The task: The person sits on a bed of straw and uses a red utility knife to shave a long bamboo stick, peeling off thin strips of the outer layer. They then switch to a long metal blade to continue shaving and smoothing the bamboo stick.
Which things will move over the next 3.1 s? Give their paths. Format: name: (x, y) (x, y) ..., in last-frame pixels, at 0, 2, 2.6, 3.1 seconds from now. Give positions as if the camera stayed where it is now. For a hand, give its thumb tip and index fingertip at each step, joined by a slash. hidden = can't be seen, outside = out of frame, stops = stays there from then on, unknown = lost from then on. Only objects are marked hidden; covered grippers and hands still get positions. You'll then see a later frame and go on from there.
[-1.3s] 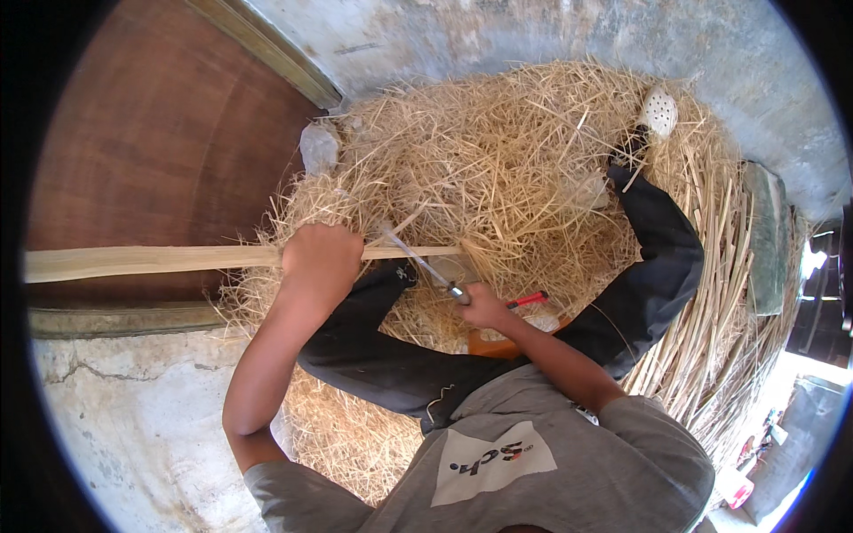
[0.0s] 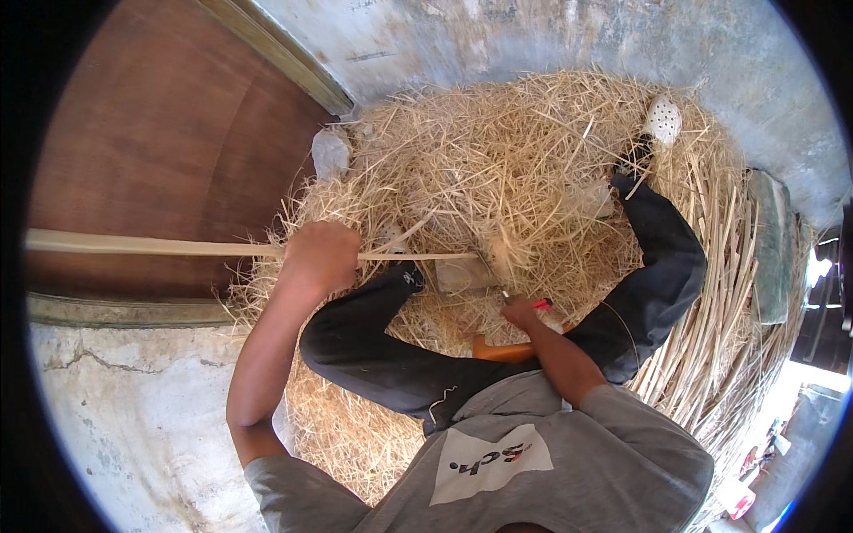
long flat bamboo stick: (220, 249) (264, 229) (477, 250) (471, 255)
long metal knife with wooden handle: (497, 280) (701, 301) (670, 332) (640, 329)
left hand: (352, 266)/(342, 257) (258, 284)/(258, 277) (442, 297)/(432, 277) (450, 305)/(449, 274)
right hand: (498, 308)/(500, 302) (687, 314)/(690, 314) (647, 364)/(651, 366) (623, 358)/(627, 359)

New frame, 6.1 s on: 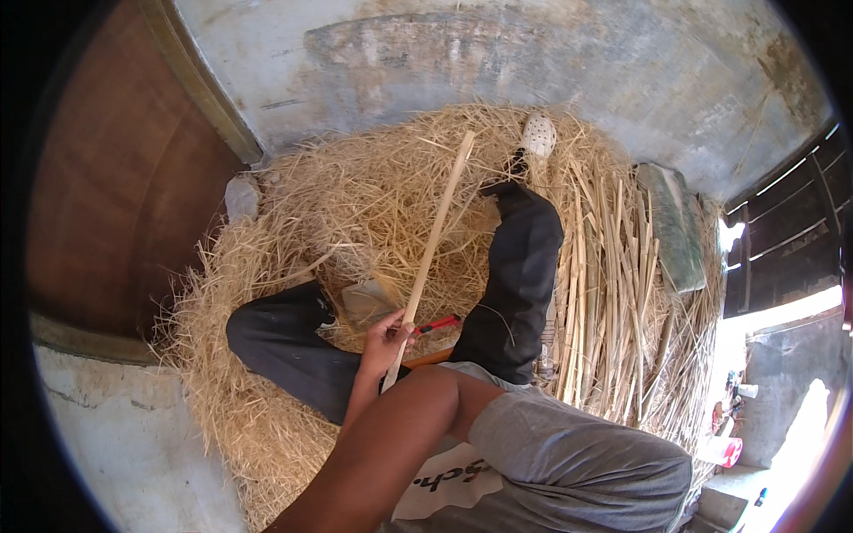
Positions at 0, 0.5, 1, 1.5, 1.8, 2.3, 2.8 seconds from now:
long flat bamboo stick: (413, 304) (412, 304) (409, 302) (444, 219) (453, 223) (417, 289) (417, 291)

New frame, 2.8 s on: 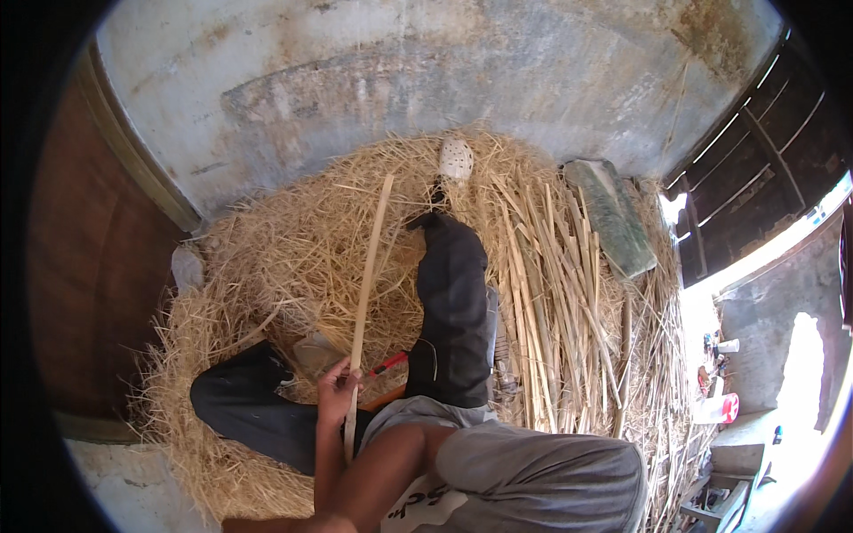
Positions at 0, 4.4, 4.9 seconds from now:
long flat bamboo stick: (359, 336) (371, 364) (372, 360)
right hand: outside (363, 327)/(363, 335) (363, 328)/(363, 336)

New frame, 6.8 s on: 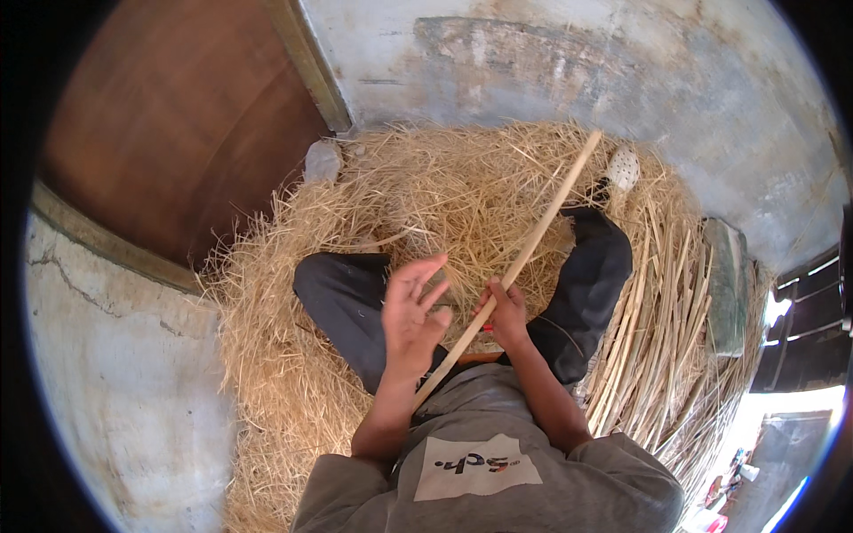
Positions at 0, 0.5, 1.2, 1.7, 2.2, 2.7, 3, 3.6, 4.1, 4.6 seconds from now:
long flat bamboo stick: (493, 302) (459, 292) (469, 293) (455, 295) (471, 289) (478, 283) (480, 271) (487, 267) (493, 294) (487, 306)
long metal knife with wooden handle: hidden (595, 342) (595, 342) (591, 348) (572, 277) (433, 263) (441, 257) (405, 285) (267, 432) (295, 479)
left hand: (452, 303)/(436, 270) (458, 329)/(457, 331) (460, 331)/(464, 320) (454, 331)/(448, 310) (471, 340)/(473, 311) (473, 329)/(477, 319) (479, 334)/(480, 323) (442, 353)/(450, 345) (274, 421)/(278, 419) (312, 466)/(323, 476)
right hand: (492, 280)/(487, 290) (630, 308)/(630, 303) (558, 374)/(561, 380) (577, 374)/(589, 377) (544, 322)/(571, 290) (454, 349)/(477, 311) (473, 360)/(493, 318) (499, 256)/(481, 252) (522, 256)/(506, 252) (517, 265)/(501, 260)

